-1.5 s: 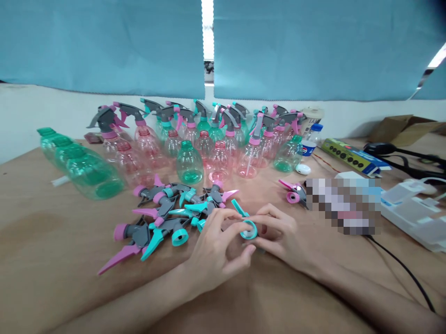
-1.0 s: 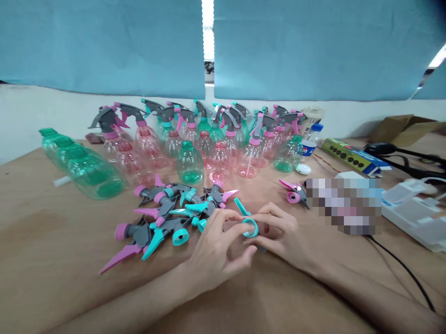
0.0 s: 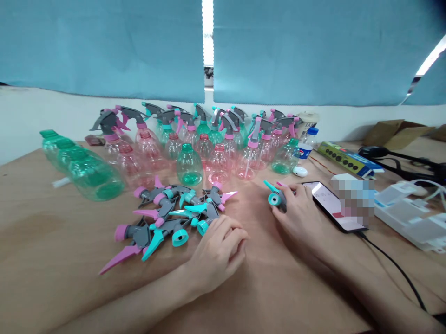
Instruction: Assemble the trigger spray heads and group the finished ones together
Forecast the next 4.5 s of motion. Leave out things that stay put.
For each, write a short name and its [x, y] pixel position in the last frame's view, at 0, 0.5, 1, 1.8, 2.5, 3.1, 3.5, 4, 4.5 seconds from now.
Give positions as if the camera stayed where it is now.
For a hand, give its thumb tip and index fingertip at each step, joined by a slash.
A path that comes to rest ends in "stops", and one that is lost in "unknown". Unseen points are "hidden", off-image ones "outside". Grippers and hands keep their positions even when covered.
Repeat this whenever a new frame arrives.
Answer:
teal and grey spray head: [207, 213] [207, 213] [206, 211] [255, 239] [247, 227] [252, 233] [247, 232] [250, 221] [250, 224]
left hand: [241, 241]/[248, 245] [239, 246]/[243, 248] [210, 224]/[208, 223] [247, 254]/[253, 234] [244, 240]/[239, 233] [247, 236]/[250, 238] [240, 233]/[246, 235] [237, 243]/[249, 225] [241, 244]/[251, 229]
right hand: [278, 203]/[275, 187] [264, 214]/[253, 209] [257, 215]/[254, 207] [255, 219]/[253, 222] [245, 251]/[240, 227] [245, 252]/[242, 230] [243, 250]/[239, 229] [248, 231]/[244, 216] [248, 236]/[242, 219]

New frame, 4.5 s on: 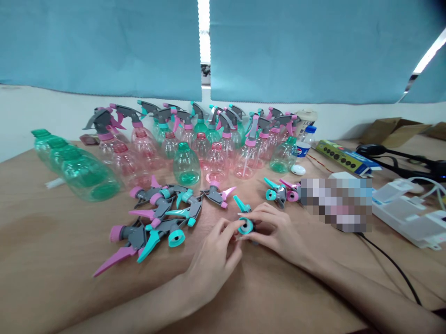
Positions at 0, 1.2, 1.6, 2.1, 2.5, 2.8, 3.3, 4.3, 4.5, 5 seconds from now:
teal and grey spray head: [246, 224] [243, 229] [244, 227] [247, 217] [247, 217] [247, 218] [247, 219] [239, 234] [238, 241] [243, 228]
left hand: [238, 243]/[248, 228] [236, 236]/[242, 233] [235, 236]/[235, 242] [231, 220]/[230, 223] [229, 217]/[236, 216] [230, 215]/[235, 217] [225, 213]/[230, 217] [233, 227]/[236, 223] [235, 229]/[236, 227] [230, 237]/[237, 232]
right hand: [245, 235]/[239, 218] [242, 241]/[234, 229] [242, 241]/[234, 225] [245, 229]/[242, 213] [246, 229]/[243, 214] [245, 231]/[242, 216] [245, 231]/[243, 215] [236, 252]/[234, 233] [232, 261]/[233, 241] [241, 245]/[239, 225]

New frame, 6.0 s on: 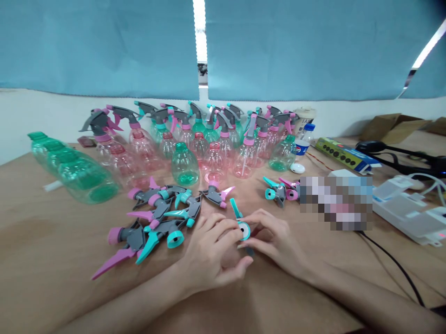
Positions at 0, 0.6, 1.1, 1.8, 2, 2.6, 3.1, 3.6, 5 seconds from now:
teal and grey spray head: [242, 229] [243, 230] [241, 232] [243, 232] [244, 229] [241, 233] [241, 237] [241, 238] [268, 190]
left hand: [247, 257]/[245, 239] [247, 253]/[245, 245] [246, 258]/[247, 246] [240, 246]/[241, 233] [243, 250]/[247, 230] [241, 251]/[250, 246] [235, 247]/[239, 241] [240, 253]/[247, 245] [228, 233]/[238, 233]
right hand: [242, 244]/[239, 227] [242, 245]/[237, 228] [243, 246]/[237, 232] [246, 243]/[239, 226] [245, 243]/[240, 226] [244, 246]/[238, 232] [243, 253]/[236, 233] [242, 252]/[237, 238] [264, 201]/[259, 186]

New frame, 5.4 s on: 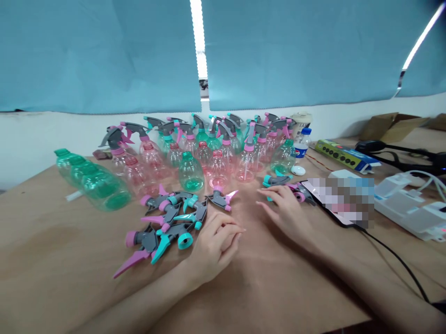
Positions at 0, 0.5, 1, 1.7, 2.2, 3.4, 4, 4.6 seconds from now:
pink and grey spray head: [220, 199] [217, 201] [229, 217] [221, 220] [223, 232] [229, 231] stops
left hand: [236, 235]/[244, 236] [248, 262]/[256, 264] [232, 277]/[239, 279] [213, 242]/[218, 240] [218, 240]/[225, 235] [223, 237]/[231, 235] [222, 238]/[227, 238] [220, 238]/[227, 239]
right hand: [262, 202]/[258, 191] [227, 195]/[230, 198] [222, 217]/[233, 217] [223, 226]/[223, 221] [228, 236]/[226, 230] [227, 240]/[230, 236] [226, 241]/[225, 232] [226, 243]/[223, 232]

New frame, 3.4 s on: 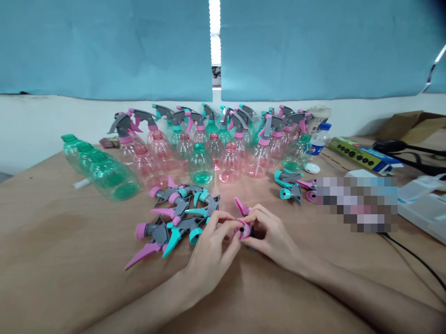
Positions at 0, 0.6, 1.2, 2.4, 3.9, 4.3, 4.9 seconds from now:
left hand: [237, 233]/[246, 230] [237, 233]/[242, 234] [235, 234]/[241, 235] [236, 237]/[245, 235] [247, 249]/[249, 238] [241, 240]/[244, 228] [240, 241]/[245, 238]

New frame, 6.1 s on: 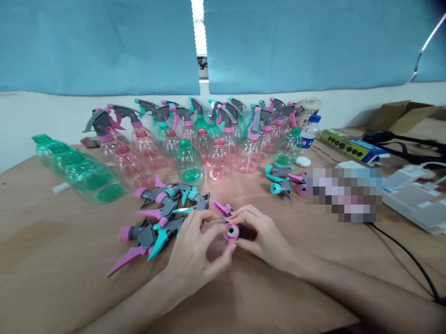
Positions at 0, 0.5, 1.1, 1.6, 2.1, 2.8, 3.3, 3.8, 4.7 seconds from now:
pink and grey spray head: [231, 229] [231, 231] [232, 228] [230, 227] [243, 209] [256, 190] [262, 186] stops
teal and grey spray head: [171, 230] [171, 230] [171, 230] [171, 230] [171, 230] [179, 231] [207, 245] [241, 232] [245, 228]
left hand: [228, 240]/[232, 232] [231, 244]/[230, 237] [228, 242]/[229, 234] [235, 253]/[238, 230] [216, 237]/[224, 234] [170, 233]/[195, 231] [208, 245]/[209, 232] [232, 230]/[227, 221] [226, 241]/[241, 223]
right hand: [229, 239]/[229, 230] [230, 241]/[229, 231] [230, 238]/[231, 229] [230, 234]/[231, 227] [242, 214]/[243, 206] [248, 208]/[246, 197] [229, 260]/[229, 235] [232, 239]/[231, 216] [236, 232]/[236, 213]

